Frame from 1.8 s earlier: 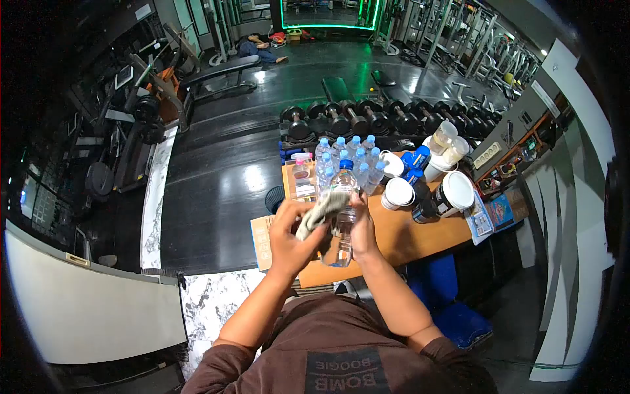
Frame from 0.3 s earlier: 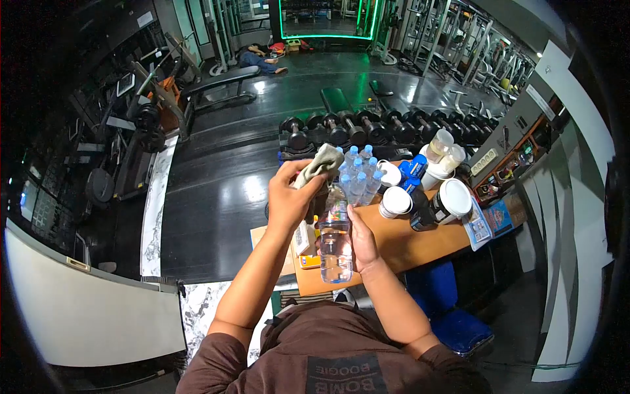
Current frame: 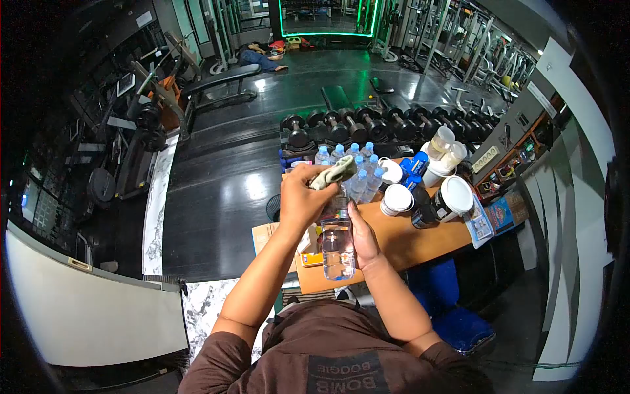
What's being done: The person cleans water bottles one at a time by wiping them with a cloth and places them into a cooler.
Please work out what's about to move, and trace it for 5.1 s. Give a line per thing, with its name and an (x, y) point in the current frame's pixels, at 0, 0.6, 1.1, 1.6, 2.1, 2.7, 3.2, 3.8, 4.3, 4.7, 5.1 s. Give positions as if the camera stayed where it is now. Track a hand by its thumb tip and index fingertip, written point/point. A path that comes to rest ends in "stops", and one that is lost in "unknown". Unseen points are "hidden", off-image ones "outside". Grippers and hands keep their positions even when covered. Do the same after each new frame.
clear water bottle with blue cap and label: (337, 231) (333, 229) (344, 217) (345, 215) (347, 218) (346, 221) (350, 211) (347, 210) (343, 218) (334, 228) (350, 206)
beige wiping cloth: (333, 174) (326, 158) (346, 214) (350, 213) (340, 202) (335, 201) (336, 232) (330, 247) (309, 212) (328, 161) (345, 231)
left hand: (333, 181)/(327, 166) (327, 169)/(319, 155) (344, 226)/(340, 207) (348, 226)/(345, 205) (338, 214)/(333, 195) (334, 212)/(330, 193) (335, 242)/(333, 224) (329, 256)/(328, 240) (311, 212)/(306, 210) (332, 169)/(323, 159) (342, 240)/(338, 221)
right hand: (352, 201)/(326, 206) (348, 200)/(326, 198) (363, 197)/(341, 196) (363, 194)/(342, 190) (363, 194)/(349, 182) (363, 196)/(350, 187) (366, 192)/(354, 187) (360, 191)/(352, 182) (361, 188)/(333, 197) (349, 198)/(322, 207) (366, 185)/(339, 190)

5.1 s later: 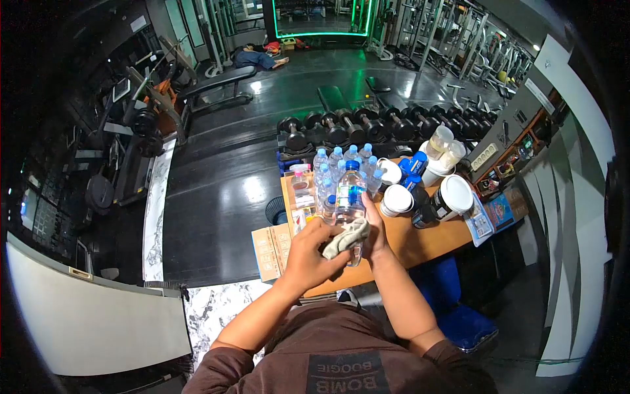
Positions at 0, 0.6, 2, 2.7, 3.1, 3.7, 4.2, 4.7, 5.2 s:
clear water bottle with blue cap and label: (350, 211) (344, 208) (344, 219) (350, 213) (340, 224) (347, 218) (354, 217) (353, 213) (353, 220)
beige wiping cloth: (346, 237) (344, 225) (350, 229) (343, 238) (330, 213) (329, 236) (340, 269) (347, 258) (320, 249)
left hand: (343, 246)/(339, 228) (344, 238)/(335, 223) (330, 238)/(341, 219) (337, 247)/(337, 231) (333, 225)/(327, 209) (326, 245)/(326, 226) (327, 271)/(338, 256) (329, 263)/(346, 246) (321, 258)/(319, 239)
right hand: (366, 190)/(339, 195) (360, 190)/(345, 183) (358, 201)/(335, 208) (367, 191)/(345, 193) (359, 196)/(334, 198) (366, 195)/(339, 201) (370, 195)/(344, 206) (365, 193)/(345, 198) (363, 196)/(344, 204)

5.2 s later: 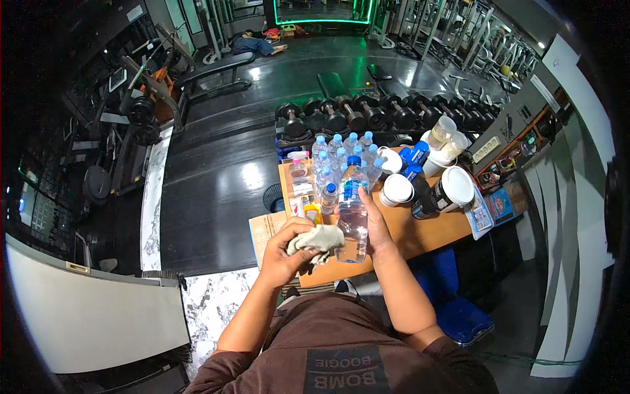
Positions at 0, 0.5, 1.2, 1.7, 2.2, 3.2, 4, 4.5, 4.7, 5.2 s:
clear water bottle with blue cap and label: (352, 211) (338, 223) (344, 218) (343, 217) (337, 224) (342, 220) (344, 219) (341, 221) (348, 210) (343, 212)
beige wiping cloth: (318, 241) (311, 163) (343, 187) (348, 194) (337, 169) (353, 197) (352, 201) (344, 196) (353, 222) (349, 216)
left hand: (319, 251)/(317, 232) (314, 167)/(309, 157) (336, 195)/(334, 177) (332, 206)/(344, 186) (328, 181)/(332, 160) (333, 210)/(346, 189) (336, 214)/(344, 190) (330, 210)/(337, 188) (332, 235)/(343, 213) (330, 227)/(339, 206)
right hand: (363, 187)/(343, 195) (352, 192)/(326, 203) (359, 193)/(342, 191) (357, 195)/(337, 197) (353, 197)/(334, 197) (358, 196)/(337, 197) (361, 195)/(340, 196) (358, 195)/(337, 194) (368, 190)/(342, 194) (361, 189)/(339, 190)

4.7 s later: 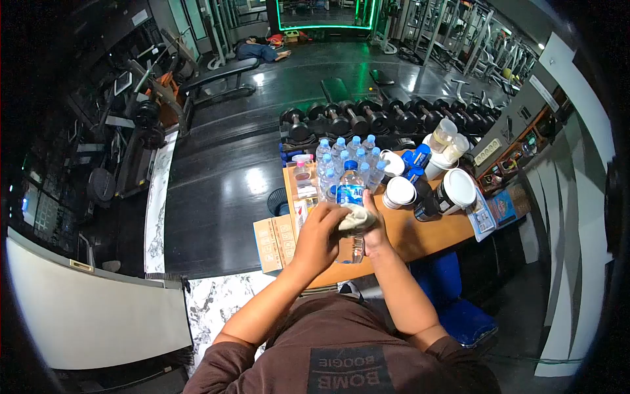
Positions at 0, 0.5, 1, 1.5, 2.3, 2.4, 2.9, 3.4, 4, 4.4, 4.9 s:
clear water bottle with blue cap and label: (350, 209) (346, 211) (346, 214) (352, 210) (356, 209) (356, 208) (348, 222) (342, 229) (339, 228) (352, 214) (348, 222)
beige wiping cloth: (355, 219) (352, 213) (343, 207) (350, 251) (346, 259) (340, 252) (316, 195) (346, 179) (347, 165) (365, 210) (361, 198)
left hand: (336, 232)/(346, 210) (333, 224)/(342, 203) (332, 216)/(338, 197) (334, 257)/(346, 240) (333, 266)/(345, 246) (331, 258)/(338, 239) (319, 198)/(315, 185) (341, 184)/(342, 169) (344, 174)/(342, 158) (349, 224)/(356, 204) (343, 207)/(355, 186)
right hand: (370, 189)/(345, 194) (364, 189)/(342, 190) (367, 187)/(337, 196) (368, 190)/(348, 194) (373, 184)/(348, 190) (372, 185)/(346, 195) (372, 191)/(340, 197) (361, 196)/(333, 206) (358, 195)/(333, 206) (367, 194)/(349, 200) (367, 195)/(345, 198)

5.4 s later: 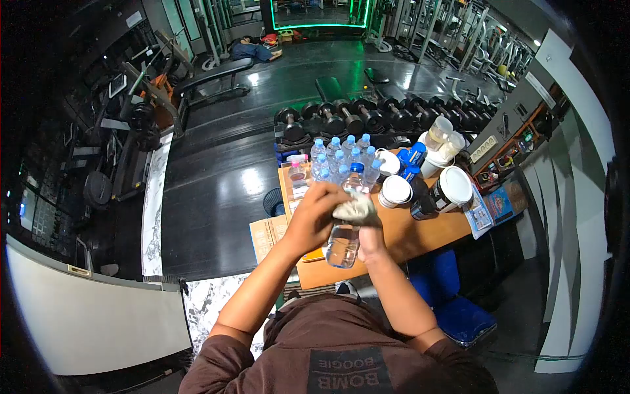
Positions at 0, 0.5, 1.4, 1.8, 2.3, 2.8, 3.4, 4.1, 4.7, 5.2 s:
clear water bottle with blue cap and label: (348, 221) (358, 205) (350, 218) (360, 211) (356, 210) (355, 218) (362, 221) (362, 224) (367, 221) (381, 221)
beige wiping cloth: (355, 210) (356, 240) (354, 224) (354, 266) (356, 261) (332, 238) (355, 247) (350, 266) (351, 259) (326, 241)
left hand: (331, 214)/(349, 196) (337, 237)/(353, 224) (334, 227)/(352, 211) (332, 257)/(356, 250) (333, 257)/(356, 249) (324, 248)/(324, 231) (336, 249)/(351, 240) (334, 265)/(352, 255) (332, 268)/(351, 253) (324, 242)/(321, 228)
right hand: (366, 194)/(345, 194) (381, 185)/(358, 181) (371, 193)/(347, 195) (378, 191)/(359, 192) (374, 192)/(356, 195) (366, 192)/(346, 196) (369, 204)/(356, 205) (373, 204)/(360, 204) (382, 198)/(360, 201) (403, 197)/(382, 202)

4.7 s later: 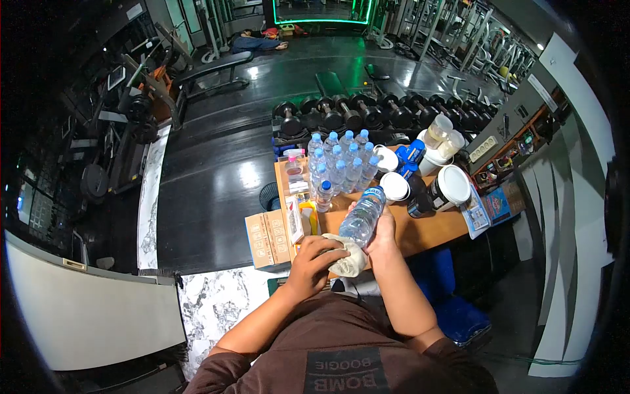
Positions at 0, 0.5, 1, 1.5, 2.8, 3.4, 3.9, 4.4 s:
clear water bottle with blue cap and label: (363, 218) (377, 218) (356, 224) (334, 299) (258, 391) (280, 353) (286, 355) (295, 367)
beige wiping cloth: (346, 256) (321, 237) (293, 209) (293, 251) (253, 354) (282, 327) (287, 337) (290, 355)
left hand: (326, 265)/(346, 251) (319, 238)/(317, 224) (293, 205)/(294, 197) (295, 246)/(306, 239) (257, 354)/(263, 355) (284, 326)/(287, 325) (290, 337)/(292, 336) (290, 355)/(294, 351)
right hand: (379, 195)/(356, 197) (400, 194)/(379, 199) (365, 209)/(366, 202) (348, 295)/(358, 287) (263, 392)/outside (282, 349)/(286, 357) (288, 351)/(289, 362) (295, 360)/(296, 372)

